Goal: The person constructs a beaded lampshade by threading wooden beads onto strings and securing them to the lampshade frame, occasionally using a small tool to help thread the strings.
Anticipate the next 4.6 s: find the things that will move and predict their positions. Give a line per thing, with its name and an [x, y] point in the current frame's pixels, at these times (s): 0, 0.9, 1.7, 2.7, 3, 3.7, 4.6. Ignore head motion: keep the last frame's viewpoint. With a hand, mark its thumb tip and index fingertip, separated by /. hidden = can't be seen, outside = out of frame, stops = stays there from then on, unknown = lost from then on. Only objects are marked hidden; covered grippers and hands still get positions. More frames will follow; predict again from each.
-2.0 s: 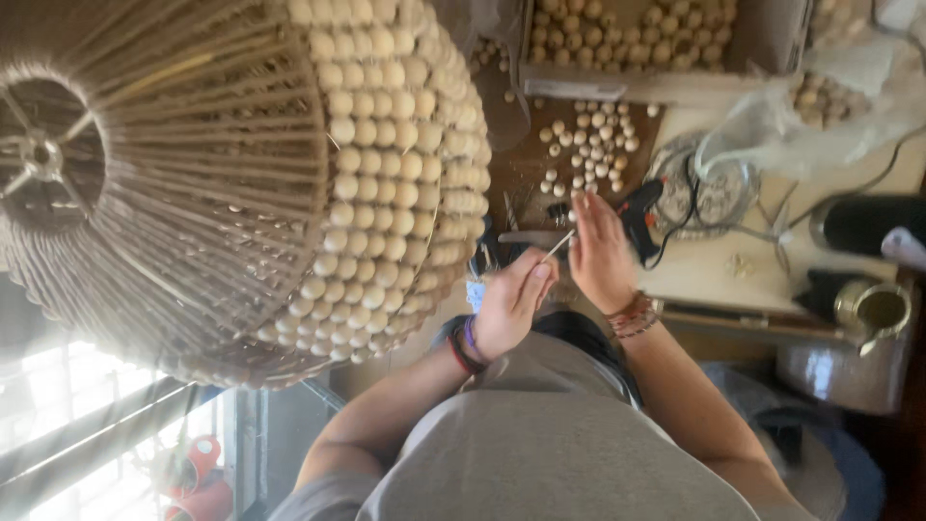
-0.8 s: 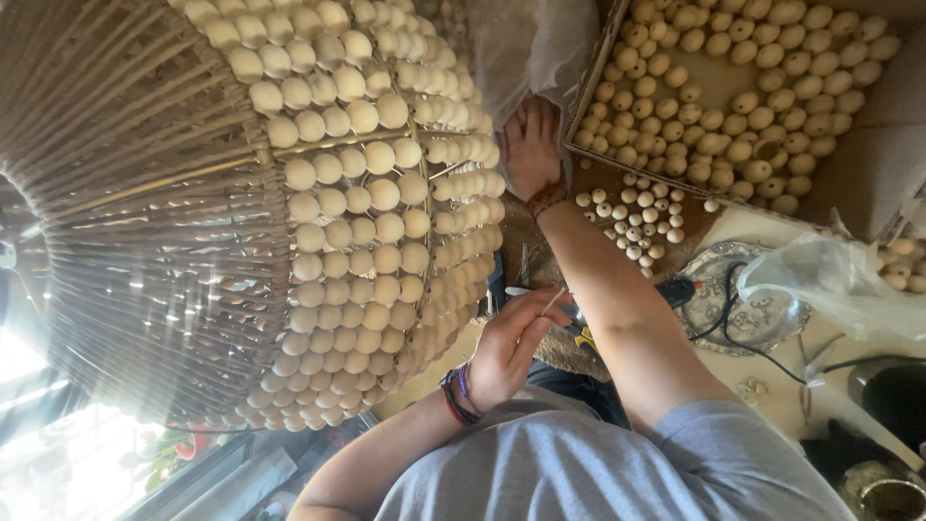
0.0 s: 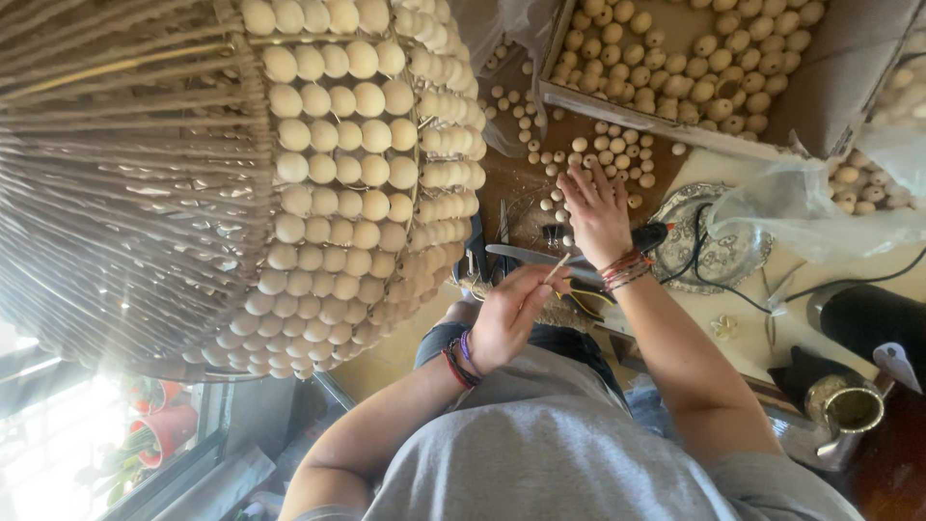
jute string with stiff tip: [557, 269] [531, 267] [544, 262] [540, 313] [564, 306] [564, 328] [573, 310]
small wooden bead: hidden hidden [596, 201] [566, 300] [579, 302] hidden hidden
small wooden bead: hidden hidden [605, 224] [602, 283] [601, 308] [587, 321] [619, 288]
left hand: [546, 284]/[566, 289] [516, 284]/[535, 272] [529, 275]/[550, 267] [534, 311]/[558, 310] [543, 305]/[556, 333] [550, 330]/[558, 353] [555, 312]/[565, 332]
right hand: [573, 203]/[561, 174] [573, 193]/[565, 183] [602, 200]/[605, 195] [569, 299]/[561, 285] [601, 312]/[576, 289] [593, 317]/[583, 299] [622, 285]/[626, 276]

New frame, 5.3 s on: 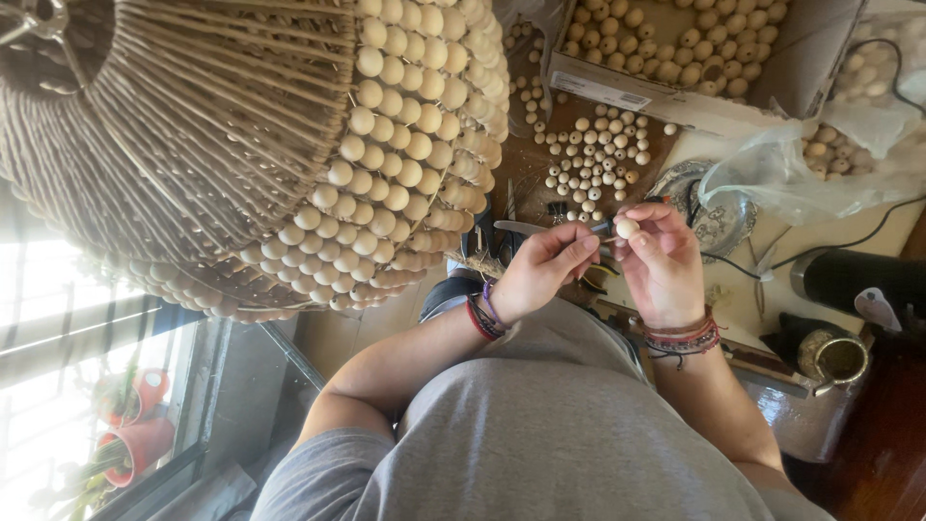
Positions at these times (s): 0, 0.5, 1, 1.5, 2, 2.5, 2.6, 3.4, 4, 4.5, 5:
jute string with stiff tip: [606, 242] [595, 238] [633, 212] [601, 171] [591, 176] [625, 180] [627, 186] [598, 201] [606, 184] [620, 183] [620, 182]
small wooden bead: [627, 227] [599, 245] hidden hidden hidden hidden hidden hidden hidden hidden hidden
wooden bead: hidden hidden hidden hidden hidden [649, 164] [654, 173] [608, 207] hidden hidden hidden
left hand: [594, 239]/[596, 260] [587, 232]/[597, 265] [593, 213]/[593, 224] [588, 165]/[603, 177] [582, 176]/[594, 189] [609, 184]/[619, 203] [609, 188]/[618, 206] [597, 195]/[610, 197] [585, 187]/[599, 203] [610, 188]/[619, 206] [608, 184]/[616, 203]
right hand: [633, 233]/[632, 214] [598, 251]/[604, 235] [692, 209]/[690, 205] [595, 147]/[591, 129] [586, 138]/[586, 130] [656, 169]/[643, 149] [650, 186]/[652, 159] [586, 222]/[595, 171] [643, 180]/[627, 160] [648, 176]/[652, 151] [638, 181]/[654, 147]

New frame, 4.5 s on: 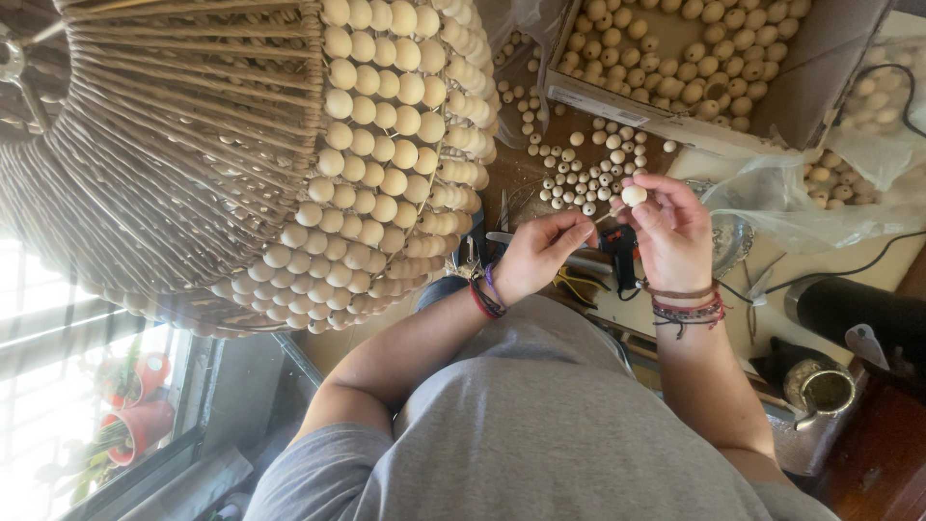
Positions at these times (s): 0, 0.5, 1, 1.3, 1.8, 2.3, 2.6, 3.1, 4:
jute string with stiff tip: [603, 217] [604, 215] [580, 211] [562, 192] [564, 192] [605, 214] [606, 227] [595, 236] [607, 231]
wooden bead: hidden hidden hidden hidden hidden [631, 206] [628, 211] [608, 226] [635, 218]
left hand: [593, 222]/[602, 240] [591, 216]/[599, 236] [565, 208]/[575, 229] [552, 197]/[568, 205] [555, 194]/[575, 208] [597, 222]/[607, 243] [597, 235]/[605, 256] [590, 236]/[606, 252] [589, 237]/[593, 244]
right hand: [635, 207]/[641, 181] [625, 212]/[643, 177] [581, 226]/[585, 183] [542, 152]/[542, 141] [549, 149]/[551, 137] [622, 216]/[635, 193] [619, 222]/[635, 198] [609, 228]/[610, 220] [634, 227]/[653, 194]

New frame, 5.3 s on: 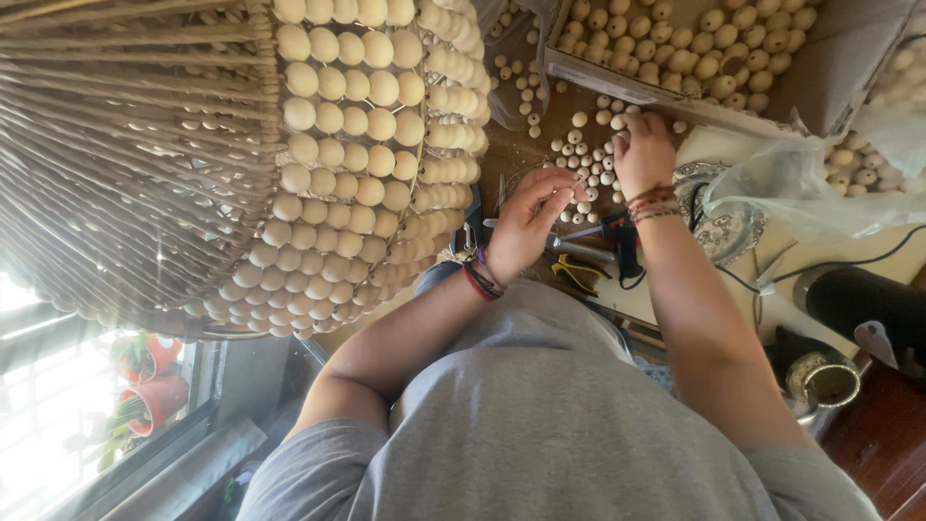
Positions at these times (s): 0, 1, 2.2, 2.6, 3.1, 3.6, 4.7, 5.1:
jute string with stiff tip: [582, 185] [614, 202] [611, 210] [619, 217] [596, 215] [621, 206] [658, 253] [611, 234]
wooden bead: [632, 113] [642, 188] [643, 201] [639, 196] [613, 216] hidden [613, 252] [614, 234]
left hand: [568, 190]/[582, 194] [605, 210]/[617, 221] [596, 219]/[607, 233] [608, 221]/[619, 234] [583, 203]/[613, 216] [598, 205]/[616, 226] [614, 268]/[621, 206] [602, 230]/[599, 231]
right hand: [614, 138]/[624, 117] [642, 197]/[641, 168] [630, 212]/[623, 191] [628, 216]/[637, 175] [615, 227]/[627, 193] [636, 196]/[633, 189] [714, 248]/[710, 247] [599, 238]/[602, 219]

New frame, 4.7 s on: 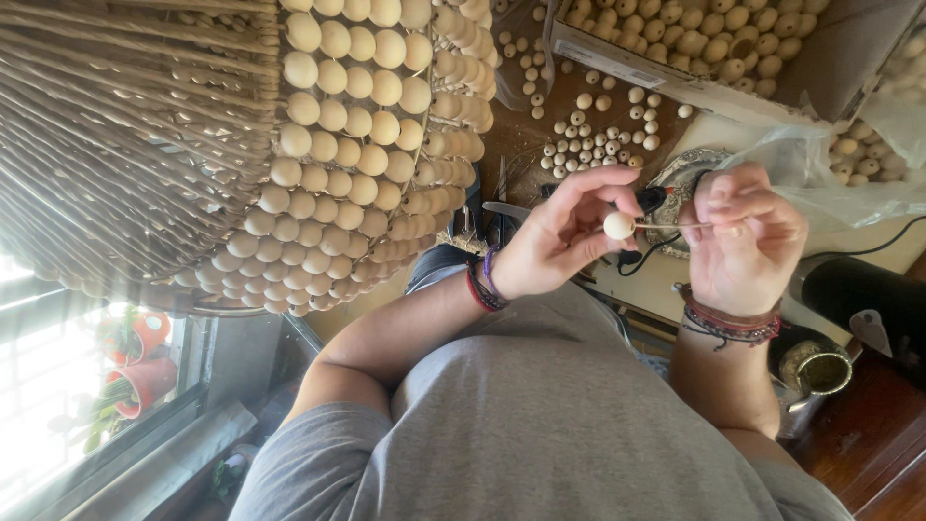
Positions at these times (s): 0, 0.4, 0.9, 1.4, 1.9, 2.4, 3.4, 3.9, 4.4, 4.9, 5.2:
jute string with stiff tip: [666, 226] [614, 211] [608, 175] [636, 167] [645, 168] [653, 180] [650, 179] [622, 167] [597, 155] [626, 176] [627, 179]
wooden bead: [619, 224] [617, 211] [734, 179] [854, 162] [723, 224] hidden hidden hidden hidden hidden hidden
left hand: [620, 241]/[629, 176] [604, 207]/[601, 209] [602, 172]/[611, 181] [624, 165]/[625, 179] [623, 167]/[628, 184] [628, 181]/[625, 195] [630, 178]/[632, 194] [605, 161]/[616, 178] [582, 158]/[601, 167] [610, 178]/[617, 191] [608, 179]/[616, 193]
right hand: [723, 221]/[720, 219] [602, 215]/[606, 195] [728, 177]/[739, 164] [850, 161]/[882, 157] [711, 228]/[728, 212] [832, 167]/[832, 149] [845, 97]/[867, 96] [713, 156]/[725, 158] [587, 109]/[595, 90] [652, 177]/[654, 142] [651, 181]/[665, 155]

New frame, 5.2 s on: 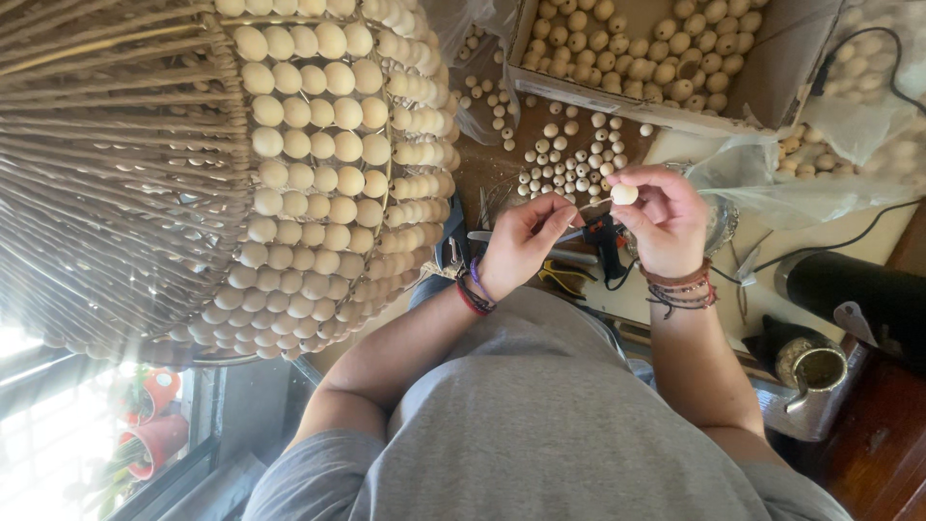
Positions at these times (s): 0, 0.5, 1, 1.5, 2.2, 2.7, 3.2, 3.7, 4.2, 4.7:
jute string with stiff tip: [592, 204] [584, 209] [550, 158] [547, 154] [555, 163] [591, 221] [599, 248] [598, 247] [581, 232] [596, 241]
large wooden bead: hidden hidden hidden hidden outside [657, 195] [644, 216] [643, 216] [568, 239] hidden
large wooden bead: hidden hidden hidden hidden [643, 8] [641, 230] [635, 262] [643, 259] [618, 253] [642, 220]
left hand: [574, 206]/[583, 218] [584, 208]/[592, 219] [541, 168]/[553, 179] [538, 156]/[546, 160] [544, 165]/[552, 169] [567, 232]/[578, 231] [576, 259]/[581, 261] [576, 259]/[578, 262] [567, 230]/[594, 211] [578, 243]/[587, 258]
right hand: [617, 204]/[625, 178] [568, 230]/[576, 189] [673, 80]/[672, 67] [585, 30]/[574, 24] outside [686, 194]/[631, 178] [673, 207]/[621, 198] [672, 211]/[630, 200] [560, 252]/[590, 237] [657, 223]/[657, 189]

